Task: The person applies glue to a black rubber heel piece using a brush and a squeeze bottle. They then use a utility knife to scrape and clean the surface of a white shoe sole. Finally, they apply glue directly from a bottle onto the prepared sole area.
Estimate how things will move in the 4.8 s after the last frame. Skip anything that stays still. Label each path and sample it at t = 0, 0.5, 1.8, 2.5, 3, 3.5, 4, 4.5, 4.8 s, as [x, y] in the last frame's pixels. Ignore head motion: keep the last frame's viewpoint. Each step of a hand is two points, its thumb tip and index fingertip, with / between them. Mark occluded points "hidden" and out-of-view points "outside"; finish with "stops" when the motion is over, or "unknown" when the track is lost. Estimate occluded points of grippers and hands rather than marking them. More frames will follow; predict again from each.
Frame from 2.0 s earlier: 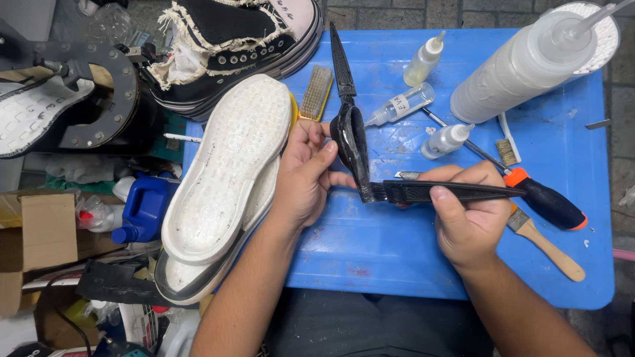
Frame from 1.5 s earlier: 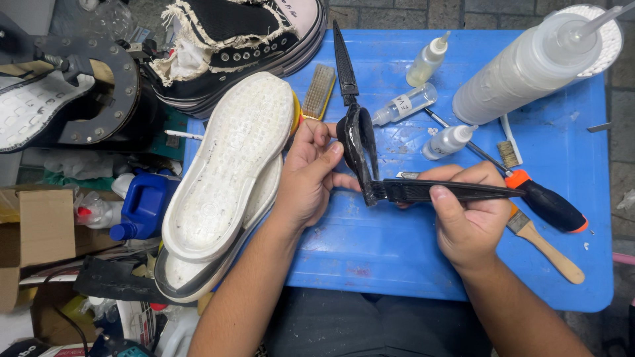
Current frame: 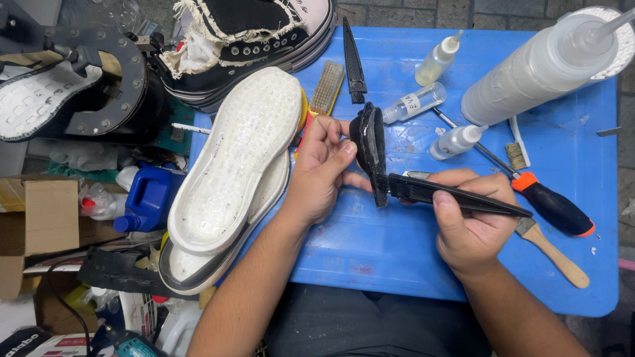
black rubber heel piece: [370, 151] [368, 149] [376, 153] [378, 157] [380, 161] [383, 162] [385, 165] [384, 163] [381, 162]
black glue brush: [454, 197] [449, 210] [456, 201] [461, 203] [469, 200] [463, 195] [464, 199] [471, 197] [471, 197]
left hand: [352, 144]/[340, 138] [350, 143]/[338, 137] [359, 151]/[346, 142] [361, 154]/[347, 145] [367, 160]/[351, 150] [367, 162]/[353, 152] [369, 162]/[355, 154] [369, 163]/[354, 153] [365, 162]/[350, 152]
right hand: [440, 195]/[459, 192] [431, 208]/[453, 204] [438, 200]/[459, 200] [440, 199]/[464, 199] [454, 196]/[477, 198] [448, 195]/[470, 196] [447, 195]/[469, 195] [457, 196]/[480, 196] [455, 197]/[478, 198]

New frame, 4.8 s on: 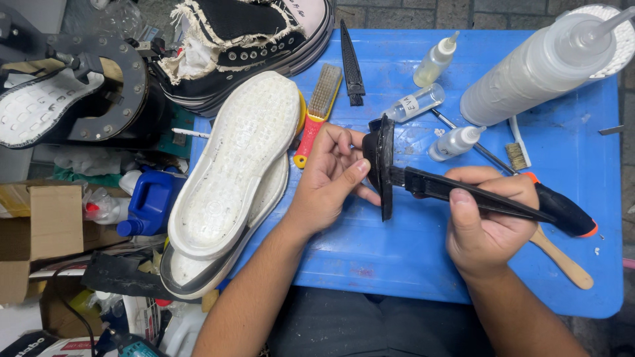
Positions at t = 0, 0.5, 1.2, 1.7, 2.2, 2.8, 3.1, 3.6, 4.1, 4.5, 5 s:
black rubber heel piece: [380, 162] [387, 167] [387, 167] [385, 166] [386, 164] [384, 155] [384, 162] [397, 166] [398, 167] [398, 166] [399, 176]
black glue brush: [470, 195] [469, 199] [466, 192] [475, 192] [475, 187] [474, 188] [476, 192] [479, 191] [483, 193] [482, 192] [483, 187]
left hand: [365, 162]/[349, 152] [371, 168]/[355, 158] [371, 169]/[362, 151] [371, 171]/[365, 162] [372, 173]/[372, 165] [363, 163]/[368, 154] [371, 166]/[353, 142] [383, 178]/[378, 149] [380, 175]/[380, 147] [382, 176]/[383, 149] [384, 179]/[385, 152]
right hand: [455, 196]/[478, 196] [455, 195]/[475, 195] [454, 192]/[472, 193] [466, 189]/[485, 191] [467, 183]/[487, 186] [464, 187]/[485, 189] [471, 194]/[490, 189] [471, 190]/[498, 186] [468, 192]/[495, 190] [472, 189]/[497, 189] [475, 186]/[497, 188]

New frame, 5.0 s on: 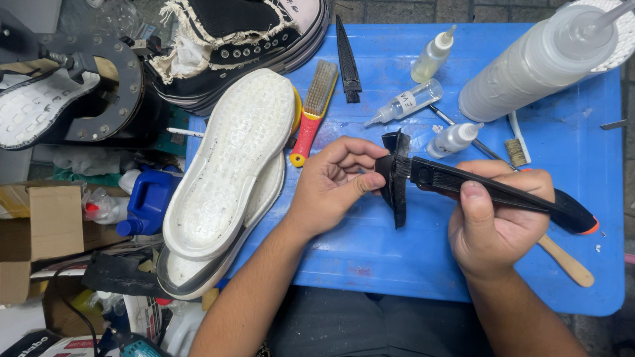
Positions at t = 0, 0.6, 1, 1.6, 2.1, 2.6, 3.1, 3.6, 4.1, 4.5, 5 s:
black rubber heel piece: [394, 177] [386, 164] [389, 162] [391, 154] [398, 153] [396, 157] [391, 140] [387, 137] [388, 134] [384, 133] [391, 132]
black glue brush: [478, 187] [481, 186] [482, 189] [485, 194] [492, 198] [489, 198] [500, 180] [503, 178] [495, 176] [498, 176] [491, 179]
left hand: [379, 180]/[381, 153] [374, 179]/[374, 151] [375, 183]/[374, 157] [380, 188]/[380, 168] [380, 192]/[380, 173] [379, 187]/[383, 149] [376, 185]/[387, 161] stops
right hand: [470, 186]/[492, 188] [473, 186]/[497, 187] [476, 191]/[498, 191] [476, 192]/[505, 192] [479, 191]/[509, 193] [477, 190]/[505, 195] [489, 173]/[511, 175] [494, 173]/[515, 176] [491, 169]/[511, 170] [488, 169]/[509, 169] [485, 172]/[505, 172]

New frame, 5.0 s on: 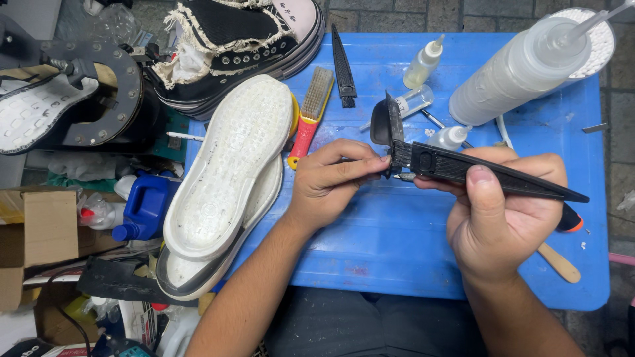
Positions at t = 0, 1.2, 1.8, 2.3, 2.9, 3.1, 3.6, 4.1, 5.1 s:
black rubber heel piece: [389, 131] [387, 127] [389, 169] [384, 162] [368, 159] [382, 170] [362, 150] [365, 155] [369, 153]
black glue brush: [486, 175] [462, 202] [436, 200] [425, 221] [495, 221] [538, 197] [525, 153] [511, 145] [531, 139]
large tape-wrapped squeeze bottle: [518, 72] [518, 72] [518, 72] [518, 72] [518, 72] [518, 72] [518, 72] [510, 64] [549, 61]
left hand: [367, 177]/[384, 161] [372, 178]/[386, 165] [365, 181]/[386, 150] [366, 154]/[379, 161] [356, 174]/[340, 171] [353, 172]/[345, 146] [338, 156]/[346, 135] [342, 152]/[355, 140] [348, 146]/[362, 136]
right hand: [480, 167]/[499, 167] [456, 203]/[460, 203] [433, 199]/[437, 195] [423, 226]/[432, 224] [503, 218]/[504, 216] [549, 202]/[541, 176] [572, 79]/[489, 107] [546, 67]/[446, 96] [608, 82]/[525, 89]

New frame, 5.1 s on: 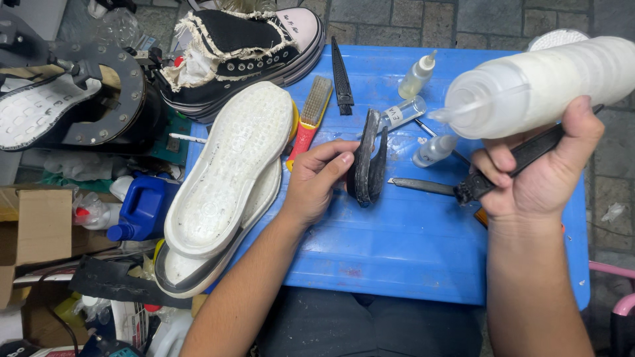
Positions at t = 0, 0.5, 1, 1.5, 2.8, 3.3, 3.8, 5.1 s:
black rubber heel piece: [368, 164] [372, 174] [372, 175] [373, 176] [370, 164] [369, 163] [362, 161] [351, 160]
black glue brush: [524, 156] [509, 165] [505, 167] [502, 170] [493, 181] [490, 187] [484, 190] [514, 165]
large tape-wrapped squeeze bottle: [541, 87] [525, 106] [522, 108] [517, 110] [501, 125] [494, 131] [488, 133] [527, 92]
left hand: [348, 156]/[361, 146] [355, 162]/[369, 155] [355, 164]/[370, 156] [357, 166]/[371, 160] [353, 162]/[366, 152] [351, 158]/[365, 150] [344, 151]/[361, 144] [329, 142]/[350, 134]
right hand: [595, 105]/[519, 108] [540, 127]/[499, 118] [529, 128]/[495, 116] [527, 131]/[496, 118] [510, 148]/[477, 135] [501, 155]/[469, 139] [492, 162]/[463, 140] [614, 84]/[526, 84]

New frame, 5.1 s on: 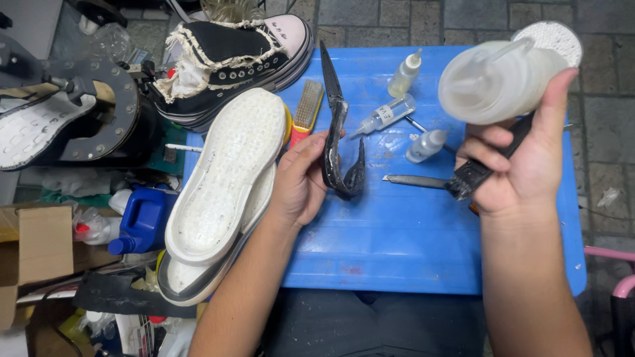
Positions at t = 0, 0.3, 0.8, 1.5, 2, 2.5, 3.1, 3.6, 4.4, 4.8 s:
black rubber heel piece: [339, 159] [337, 160] [338, 147] [345, 137] [344, 133] [346, 133] [348, 134] stops
black glue brush: [496, 154] [500, 144] [497, 150] [456, 182] [430, 156] [423, 167] [430, 164] [429, 161] stops
large tape-wrapped squeeze bottle: [501, 81] [518, 63] [511, 85] [503, 89] stops
left hand: [317, 142]/[337, 133] [313, 142]/[322, 121] [316, 144]/[326, 118] [327, 148]/[329, 136] [330, 150]/[325, 137] [334, 151]/[329, 137] [335, 152]/[332, 136] [337, 153]/[335, 138] [342, 158]/[336, 144] [342, 158]/[338, 143]
right hand: [585, 69]/[502, 73] [547, 63]/[497, 56] [532, 89]/[478, 84] [478, 178]/[464, 154] [427, 153]/[451, 142] [415, 168]/[448, 157] [425, 161]/[453, 153] [423, 158]/[449, 150] stops

